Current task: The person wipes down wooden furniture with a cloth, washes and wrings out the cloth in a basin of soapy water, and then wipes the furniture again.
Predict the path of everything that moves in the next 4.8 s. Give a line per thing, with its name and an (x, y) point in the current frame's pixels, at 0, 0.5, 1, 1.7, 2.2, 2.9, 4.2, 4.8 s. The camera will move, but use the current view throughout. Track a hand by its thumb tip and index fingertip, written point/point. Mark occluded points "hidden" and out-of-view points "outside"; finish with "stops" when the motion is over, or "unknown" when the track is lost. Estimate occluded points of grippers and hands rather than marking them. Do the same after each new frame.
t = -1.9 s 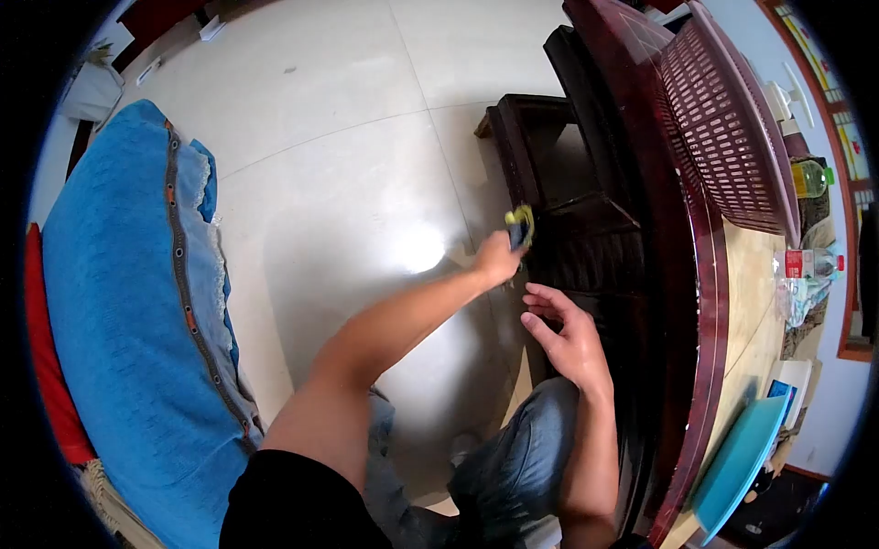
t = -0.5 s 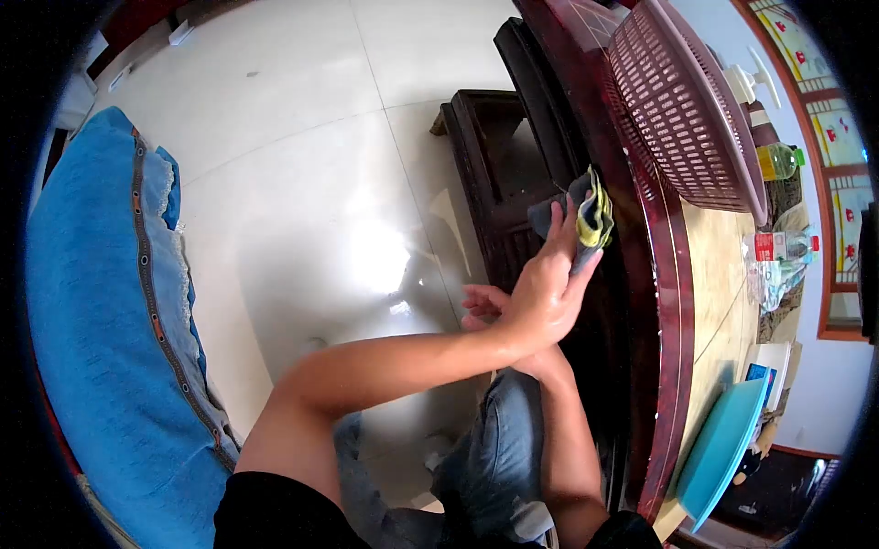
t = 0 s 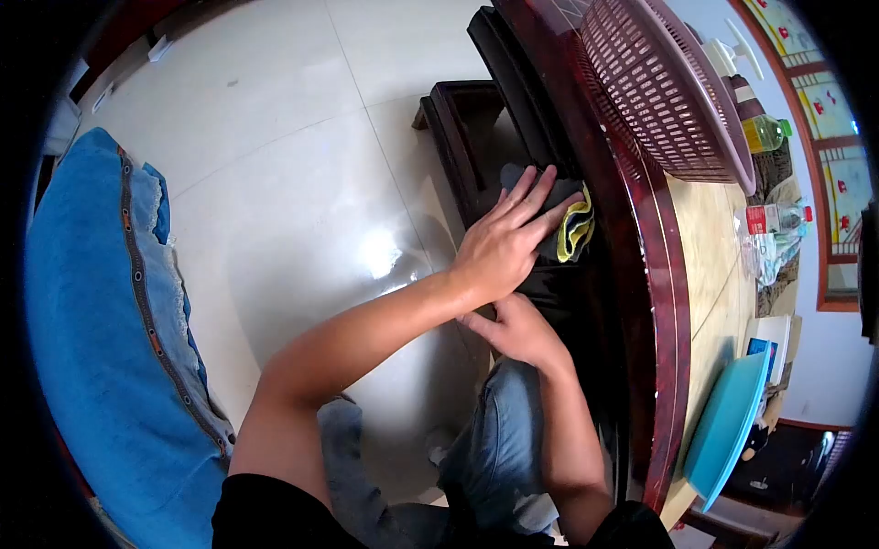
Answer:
yellow and gray cloth: (562, 217) (558, 283) (564, 241) (550, 260) (525, 246) (514, 267) (486, 246) (478, 255)
left hand: (528, 233)/(575, 193) (530, 314)/(557, 265) (551, 265)/(557, 203) (531, 272)/(538, 254) (512, 252)/(516, 232) (500, 269)/(506, 255) (475, 246)/(478, 232) (469, 247)/(472, 236)
right hand: (463, 318)/(469, 293) (483, 354)/(480, 333) (486, 359)/(495, 331) (479, 355)/(491, 322) stops

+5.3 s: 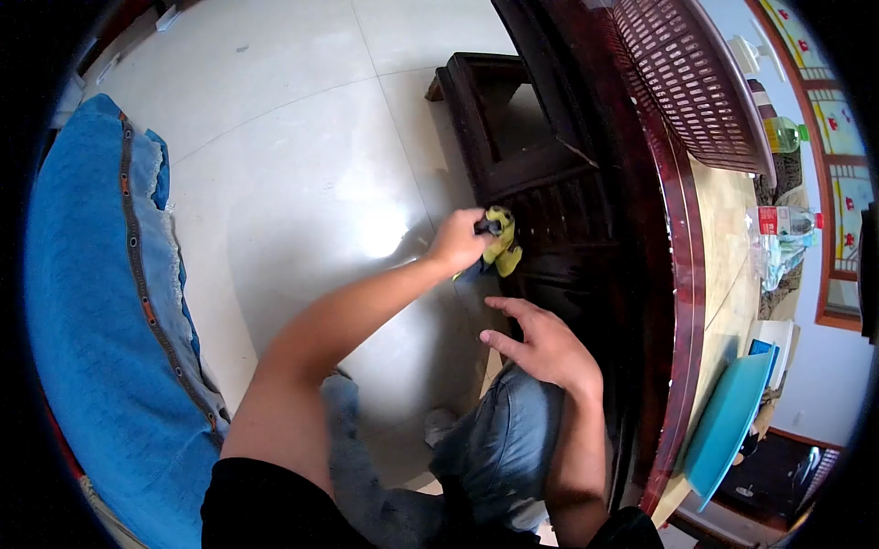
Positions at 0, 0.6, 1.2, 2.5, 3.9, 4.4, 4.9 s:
yellow and gray cloth: (497, 242) (549, 231) (531, 216) (524, 152) (602, 229) (609, 266) (618, 427)
left hand: (491, 236)/(495, 221) (530, 235)/(537, 218) (520, 229)/(525, 211) (516, 175)/(516, 151) (589, 238)/(608, 226) (584, 274)/(619, 263) (599, 430)/(623, 427)
right hand: (487, 335)/(498, 304) (495, 352)/(503, 313) (499, 345)/(507, 310) (500, 346)/(507, 310) (471, 399)/(473, 353) (489, 494)/(500, 445) (602, 505)/(611, 489)

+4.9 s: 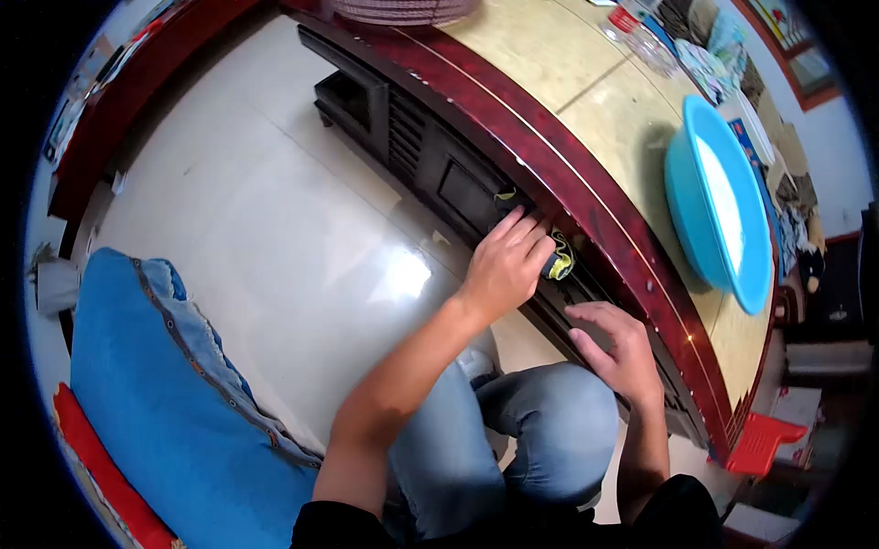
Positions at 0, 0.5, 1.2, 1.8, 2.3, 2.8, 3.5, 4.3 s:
yellow and gray cloth: (545, 246) (570, 280) (460, 173) (421, 202) (436, 143) (423, 172) (479, 231) (488, 259)
left hand: (531, 259)/(546, 241) (559, 285)/(568, 278) (484, 199)/(455, 158) (430, 195)/(426, 194) (467, 159)/(429, 130) (436, 173)/(424, 170) (503, 238)/(473, 225) (475, 233)/(485, 256)
right hand: (579, 331)/(578, 310) (590, 350)/(586, 332) (557, 320)/(549, 304) (488, 295)/(479, 285) (491, 295)/(483, 289) (494, 298)/(486, 294) (506, 317)/(503, 315) (497, 302)/(503, 269)

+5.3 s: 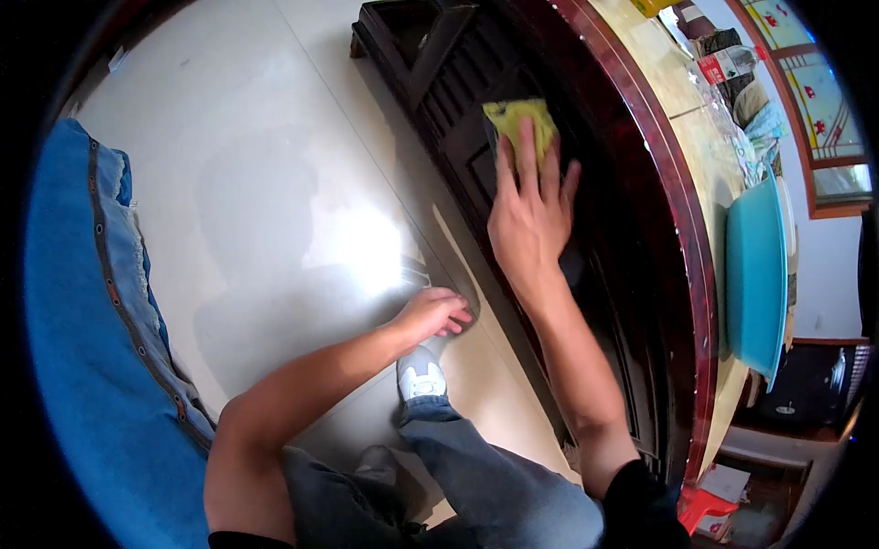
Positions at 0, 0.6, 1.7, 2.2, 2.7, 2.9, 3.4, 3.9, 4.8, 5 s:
yellow and gray cloth: (521, 133) (541, 256) (507, 273) (459, 200) (500, 269) (476, 229) (498, 278) (474, 219) (540, 289) (611, 354)
left hand: (462, 298)/(467, 304) (456, 291)/(460, 294) (397, 267)/(404, 268) (402, 276)/(409, 276) (409, 283)/(414, 286) (396, 284)/(403, 286) (382, 280)/(389, 281) (370, 281)/(378, 279) (436, 271)/(440, 272) (463, 285)/(468, 285)
right hand: (513, 187)/(507, 140) (544, 304)/(535, 266) (513, 311)/(507, 282) (472, 240)/(463, 208) (505, 311)/(504, 269) (483, 268)/(480, 224) (497, 304)/(503, 264) (479, 258)/(474, 220) (548, 337)/(541, 289) (603, 398)/(609, 360)

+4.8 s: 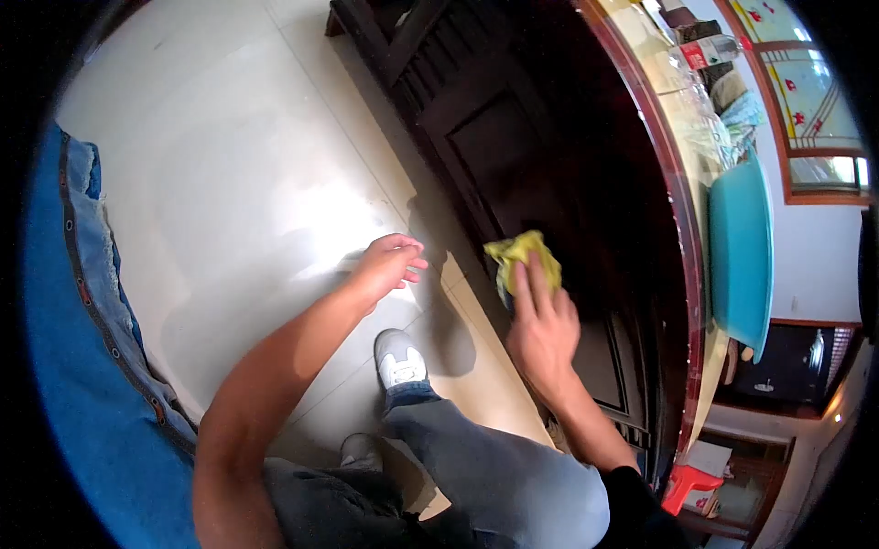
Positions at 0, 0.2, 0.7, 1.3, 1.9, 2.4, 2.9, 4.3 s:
yellow and gray cloth: (525, 264) (599, 329) (577, 226) (608, 317) (498, 177) (507, 210) (588, 313) (587, 309)
left hand: (416, 249)/(420, 250) (444, 263)/(448, 263) (462, 266)/(452, 256) (458, 216)/(455, 231) (395, 292)/(394, 289) (377, 345)/(376, 336) (449, 354)/(449, 345) (493, 302)/(496, 290)
right hand: (535, 313)/(527, 263) (593, 373)/(597, 334) (575, 272)/(575, 233) (607, 358)/(606, 325) (504, 218)/(499, 179) (518, 242)/(514, 201) (588, 348)/(599, 312) (588, 349)/(590, 309)

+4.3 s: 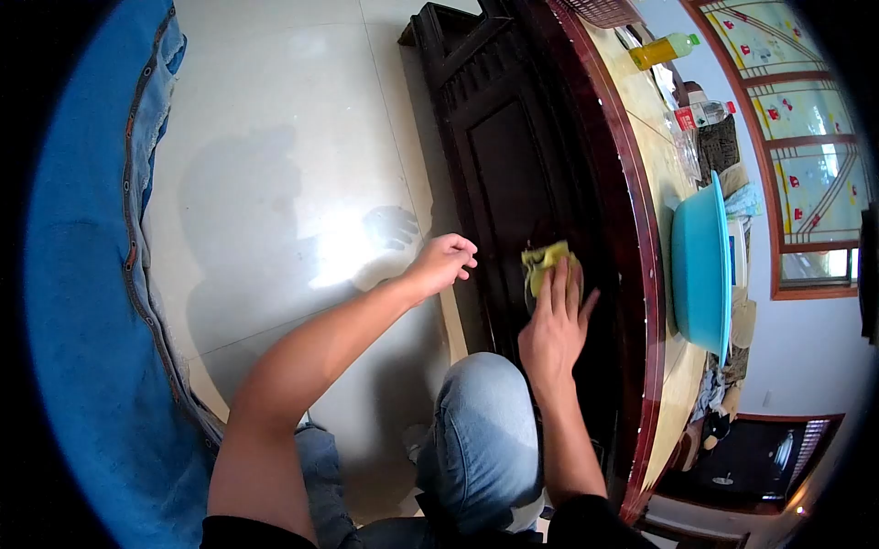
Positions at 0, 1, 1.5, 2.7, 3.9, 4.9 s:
yellow and gray cloth: (551, 270) (572, 238) (593, 278) (551, 470) (508, 248) (499, 344)
left hand: (470, 254)/(474, 252) (568, 248)/(555, 231) (598, 305)/(592, 281) (546, 479)/(527, 454) (494, 509)/(490, 494) (473, 497)/(469, 487)
right hand: (548, 315)/(553, 268) (552, 285)/(583, 237) (592, 455)/(595, 414) (563, 512)/(564, 467) (521, 251)/(506, 232) (507, 353)/(494, 339)

